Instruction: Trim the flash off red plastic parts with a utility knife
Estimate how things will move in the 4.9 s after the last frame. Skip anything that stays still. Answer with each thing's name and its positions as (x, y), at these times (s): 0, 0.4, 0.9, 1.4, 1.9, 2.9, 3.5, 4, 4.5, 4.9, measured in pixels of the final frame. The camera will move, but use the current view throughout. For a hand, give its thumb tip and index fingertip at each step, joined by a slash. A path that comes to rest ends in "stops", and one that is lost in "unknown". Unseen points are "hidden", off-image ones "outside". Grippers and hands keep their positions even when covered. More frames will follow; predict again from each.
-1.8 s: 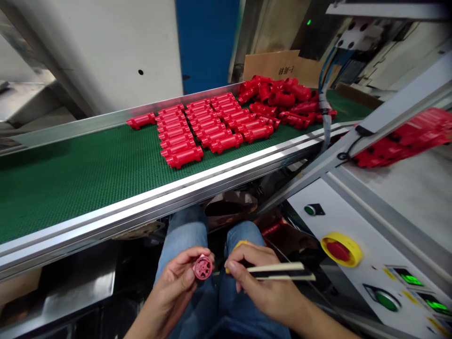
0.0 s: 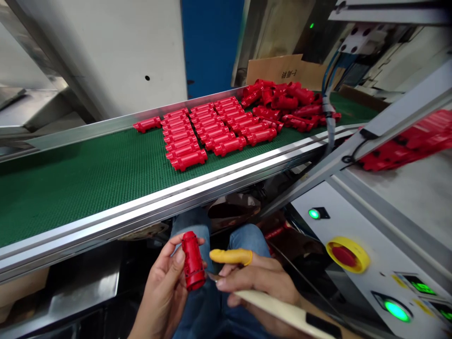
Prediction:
red plastic part: (193, 261) (194, 262) (195, 263) (196, 264) (196, 264) (198, 281) stops
cream utility knife: (274, 306) (272, 315) (292, 293) (270, 319) (272, 316) (264, 336) (264, 336) (263, 334) (266, 332) outside
left hand: (189, 246)/(189, 235) (192, 247)/(191, 236) (194, 248)/(192, 238) (195, 249)/(193, 238) (192, 248)/(193, 237) (204, 256)/(214, 253) (207, 259)/(218, 256) (207, 261)/(219, 258) stops
right hand: (227, 300)/(220, 293) (225, 302)/(213, 296) (239, 275)/(234, 268) (221, 309)/(211, 302) (223, 306)/(213, 302) outside/(193, 337) outside outside outside outside

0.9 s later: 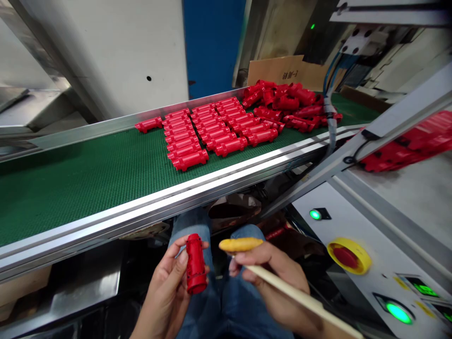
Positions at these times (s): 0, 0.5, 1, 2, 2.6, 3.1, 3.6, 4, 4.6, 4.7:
red plastic part: (196, 264) (197, 264) (196, 264) (199, 281) (200, 283) (201, 283) (201, 284) (201, 283) (181, 262) (180, 263)
cream utility knife: (293, 294) (271, 320) (273, 316) (264, 336) (265, 336) (264, 334) (267, 332) outside (253, 310) (252, 312)
left hand: (194, 249)/(193, 238) (196, 249)/(194, 238) (193, 248)/(194, 237) (204, 257)/(215, 254) (208, 259)/(218, 256) (208, 262)/(219, 258) (208, 261)/(219, 259) (208, 259)/(221, 260) (191, 266)/(171, 260) (191, 266)/(169, 260)
right hand: (240, 275)/(235, 268) (222, 309)/(211, 302) (223, 306)/(214, 302) outside/(194, 337) outside outside outside outside (223, 295)/(211, 282) (222, 293)/(208, 280)

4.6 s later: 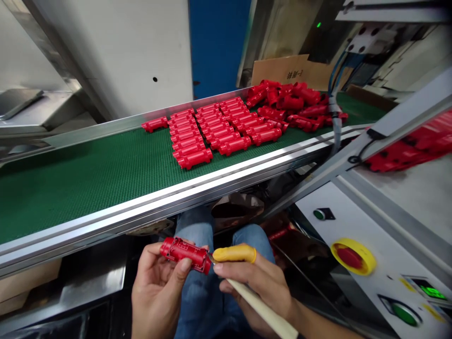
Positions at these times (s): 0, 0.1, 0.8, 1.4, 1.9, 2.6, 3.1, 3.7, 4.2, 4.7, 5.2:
red plastic part: (186, 255) (185, 256) (185, 259) (183, 263) (190, 257) (186, 255) (188, 255) (195, 256) (203, 263) (202, 263) (199, 262)
cream utility knife: (256, 301) (254, 303) (256, 304) (253, 304) (274, 263) (267, 299) (252, 311) (261, 241) (267, 290) (262, 294) (272, 299)
left hand: (196, 259)/(176, 253) (196, 259)/(174, 254) (199, 265)/(175, 259) (194, 265)/(170, 265) (187, 253)/(173, 244) (185, 252)/(169, 243) (186, 247)/(174, 242) (191, 252)/(181, 237) (200, 258)/(192, 247) (201, 260)/(194, 251) (197, 260)/(188, 249)
right hand: (227, 287)/(216, 274) (225, 286)/(212, 272) (226, 286)/(215, 274) (225, 284)/(215, 275) (232, 253)/(229, 248) (227, 283)/(215, 271) (226, 289)/(209, 285) (227, 233)/(224, 230) (223, 265)/(216, 258) (220, 264)/(211, 258) (225, 271)/(216, 269)

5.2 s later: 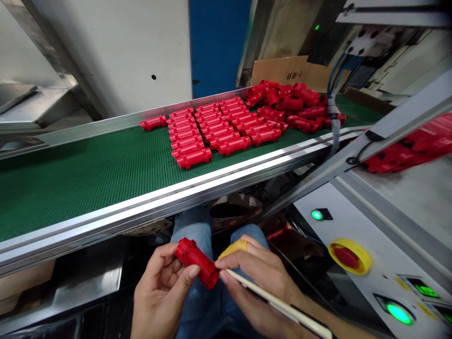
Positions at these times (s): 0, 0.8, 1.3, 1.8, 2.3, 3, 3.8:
cream utility knife: (272, 300) (270, 276) (266, 297) (260, 299) (269, 277) (261, 301) (241, 306)
right hand: (224, 272)/(216, 270) (223, 258)/(216, 256) (219, 278)/(212, 265) (216, 280)/(210, 264) (223, 265)/(216, 249) (219, 285)/(208, 263) (215, 282)/(206, 266)

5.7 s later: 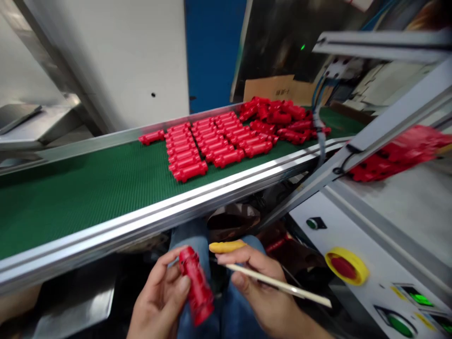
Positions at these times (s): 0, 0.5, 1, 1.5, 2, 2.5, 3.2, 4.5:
red plastic part: (196, 284) (210, 269) (225, 254) (203, 273) (193, 272) (195, 273) (196, 266) (194, 262)
cream utility knife: (275, 283) (313, 280) (359, 275) (262, 254) (250, 253) (253, 253) (237, 259) (246, 261)

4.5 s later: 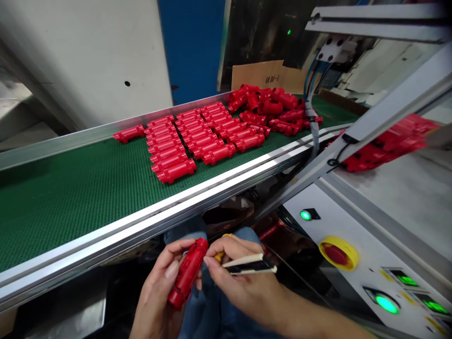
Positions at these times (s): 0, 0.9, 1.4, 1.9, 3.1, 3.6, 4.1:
red plastic part: (188, 273) (199, 268) (194, 278) (193, 277) (191, 279) (187, 280) (201, 279)
cream utility knife: (246, 265) (282, 286) (250, 309) (252, 309) (246, 310) (227, 316) (272, 256)
left hand: (182, 252)/(194, 244) (189, 271)/(181, 257) (192, 276)/(187, 263) (192, 277)/(188, 265) (192, 281)/(186, 266) (191, 278)/(184, 274) (182, 278)/(183, 263)
right hand: (209, 262)/(205, 269) (230, 262)/(219, 249) (207, 291)/(195, 284) (210, 292)/(197, 284) (210, 293)/(197, 286) (206, 298)/(197, 297) (252, 256)/(242, 252)

